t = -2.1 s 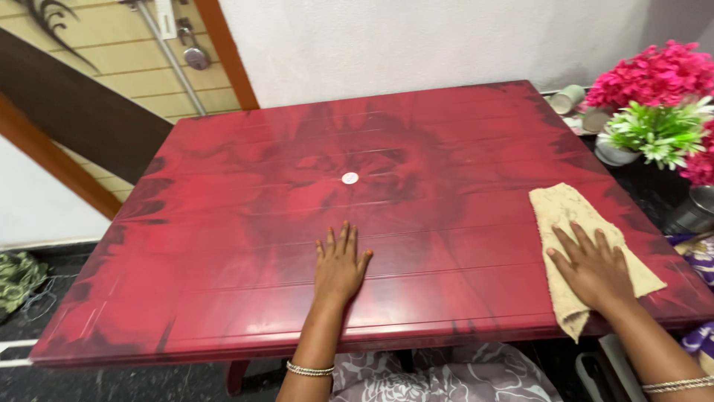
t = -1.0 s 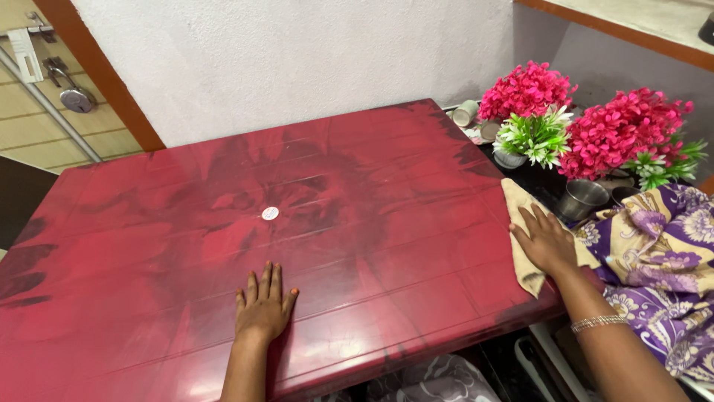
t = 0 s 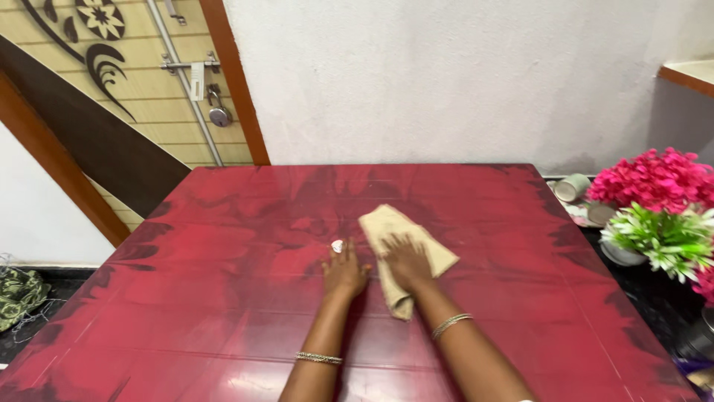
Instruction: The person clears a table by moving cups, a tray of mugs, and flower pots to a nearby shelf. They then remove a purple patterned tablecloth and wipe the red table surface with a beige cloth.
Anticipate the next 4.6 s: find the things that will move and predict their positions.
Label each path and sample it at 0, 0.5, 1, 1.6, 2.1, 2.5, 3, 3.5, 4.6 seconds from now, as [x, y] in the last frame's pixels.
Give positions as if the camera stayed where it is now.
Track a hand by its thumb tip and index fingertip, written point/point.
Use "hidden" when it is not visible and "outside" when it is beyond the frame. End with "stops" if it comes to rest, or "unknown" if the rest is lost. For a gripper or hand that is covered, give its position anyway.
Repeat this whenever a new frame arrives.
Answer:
beige cloth: [403, 252] [536, 230] [467, 202] [371, 188] [504, 183] [538, 192] [571, 249] [628, 346] outside
left hand: [370, 265]/[348, 236] [395, 222]/[379, 205] [398, 214]/[384, 209] [381, 203]/[365, 195] [416, 223]/[408, 205] [426, 229]/[421, 210] [427, 236]/[421, 217] [427, 270]/[413, 242] [431, 291]/[413, 259]
right hand: [385, 256]/[384, 239] [509, 224]/[521, 211] [441, 199]/[452, 186] [352, 194]/[353, 183] [480, 172]/[488, 165] [522, 183]/[533, 174] [550, 238]/[565, 223] [599, 325]/[614, 303] outside/[503, 380]

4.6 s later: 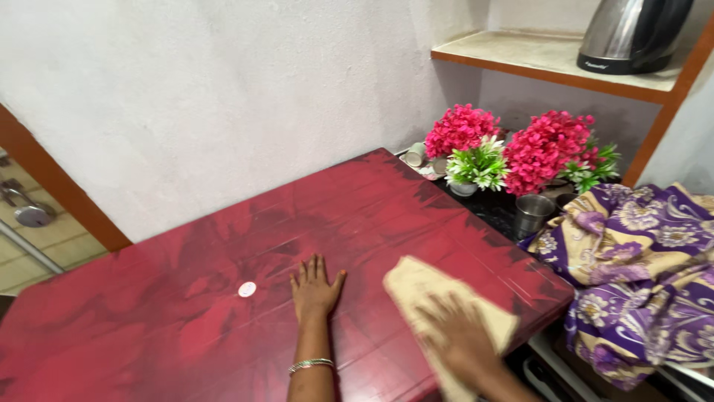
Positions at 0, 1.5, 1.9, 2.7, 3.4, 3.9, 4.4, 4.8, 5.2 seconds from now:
beige cloth: [450, 317] [412, 225] [430, 205] [359, 192] [289, 195] [381, 162] [387, 171] [359, 215] [429, 210]
left hand: [343, 271]/[318, 254] [329, 272]/[318, 254] [314, 237]/[298, 224] [315, 224]/[301, 219] [295, 214]/[279, 211] [319, 222]/[301, 215] [321, 222]/[302, 213] [319, 232]/[307, 223] [325, 257]/[310, 243]
right hand: [423, 338]/[417, 305] [391, 229]/[391, 214] [409, 206]/[411, 192] [340, 195]/[341, 183] [269, 199]/[266, 191] [364, 161]/[366, 153] [368, 176]/[370, 163] [340, 220]/[339, 205] [405, 214]/[408, 197]

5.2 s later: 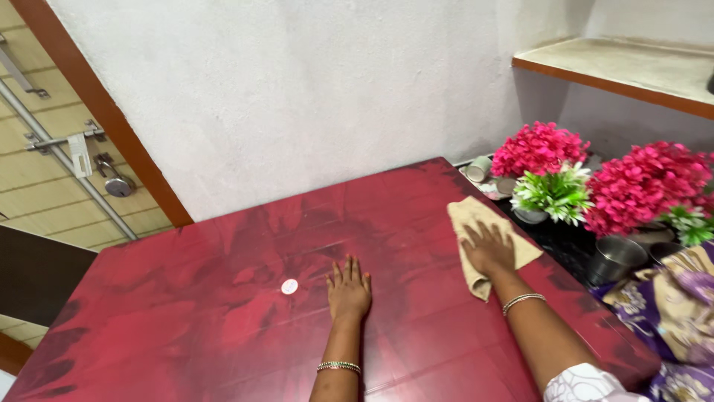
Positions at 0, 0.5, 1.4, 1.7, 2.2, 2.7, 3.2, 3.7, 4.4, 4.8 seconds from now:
beige cloth: [486, 242] [561, 304] [451, 392] [553, 380] [548, 317] [382, 319] [454, 236] [470, 210] [339, 215] [338, 201]
left hand: [367, 275]/[353, 257] [363, 296]/[347, 276] [362, 299]/[345, 278] [363, 299]/[346, 278] [365, 299]/[348, 278] [351, 285]/[329, 270] [371, 289]/[351, 277] [354, 236]/[337, 222] [330, 217]/[312, 215] [343, 223]/[327, 216]
right hand: [459, 242]/[464, 224] [539, 297]/[542, 273] outside/[414, 372] [518, 386]/[520, 347] [511, 313]/[518, 285] [353, 331]/[352, 300] [429, 238]/[432, 219] [447, 208]/[452, 193] [321, 222]/[320, 206] [318, 206]/[320, 194]

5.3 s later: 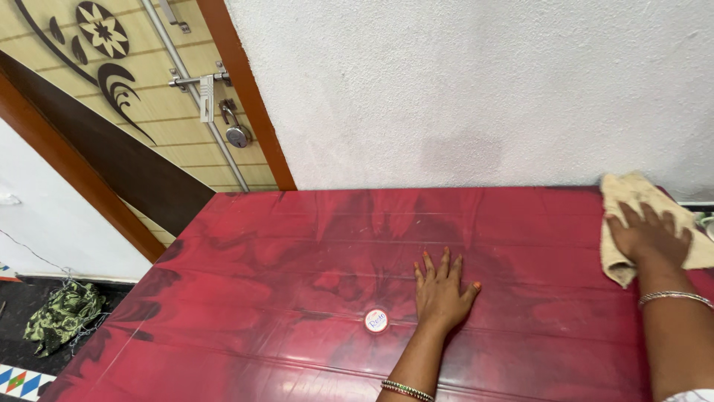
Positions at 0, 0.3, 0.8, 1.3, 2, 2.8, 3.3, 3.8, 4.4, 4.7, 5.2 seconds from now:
beige cloth: [647, 226] [686, 257] [691, 322] [530, 292] [260, 256] [205, 232] [331, 200] [422, 217] [249, 247] [163, 278] [226, 278]
left hand: [480, 286]/[458, 255] [481, 287]/[460, 255] [453, 289]/[439, 253] [259, 290]/[244, 267] [183, 280]/[175, 266] [185, 276]/[168, 268] [200, 291]/[185, 275] [201, 295]/[186, 278] [191, 282]/[172, 276] [135, 295]/[127, 290] [187, 286]/[172, 274]
right hand: [608, 218]/[624, 202] [636, 245]/[655, 225] [632, 304]/[654, 278] [486, 283]/[504, 257] [232, 265]/[243, 242] [181, 244]/[188, 227] [303, 200]/[314, 183] [392, 211]/[409, 193] [222, 256]/[232, 236] [152, 306]/[143, 286] [201, 294]/[205, 272]

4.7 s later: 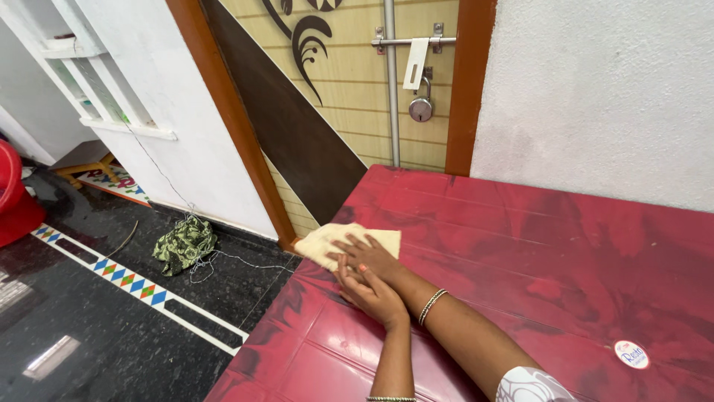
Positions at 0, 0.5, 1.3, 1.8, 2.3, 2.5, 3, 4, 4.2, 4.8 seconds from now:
beige cloth: [350, 247] [428, 263] outside [678, 356] [433, 322] [357, 326] [301, 311] outside outside outside
left hand: [363, 265]/[345, 256] [394, 263]/[373, 247] [413, 299]/[390, 270] [319, 387]/[290, 351] [326, 382]/[295, 353] [305, 373]/[281, 346] [279, 372]/[260, 346] outside outside outside
right hand: [341, 274]/[329, 251] [406, 275]/[401, 251] outside [630, 353]/[629, 312] [402, 335]/[399, 300] [329, 345]/[325, 309] [263, 325]/[266, 305] outside outside outside

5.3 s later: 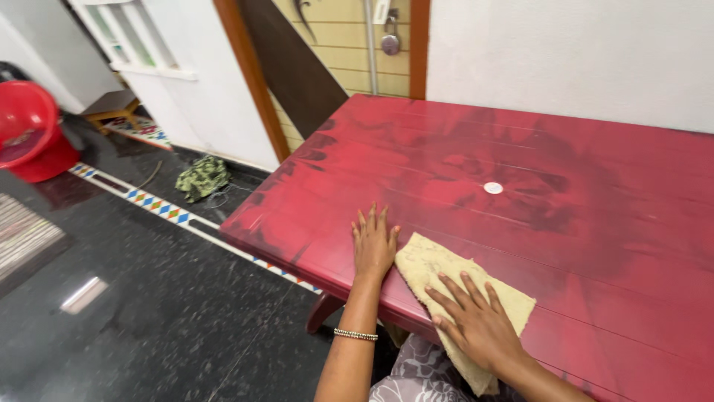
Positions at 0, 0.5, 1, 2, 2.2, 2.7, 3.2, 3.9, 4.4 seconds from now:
beige cloth: [464, 304] [432, 258] [546, 320] [681, 377] [667, 395] outside outside outside outside
left hand: [397, 229]/[382, 207] [399, 229]/[387, 215] [442, 240]/[424, 214] [619, 288]/[614, 261] [622, 289]/[613, 261] [631, 300]/[618, 261] stops
right hand: [432, 321]/[424, 284] [399, 260]/[405, 235] [513, 323]/[509, 289] [627, 345]/[643, 316] [616, 363]/[631, 333] outside outside outside outside

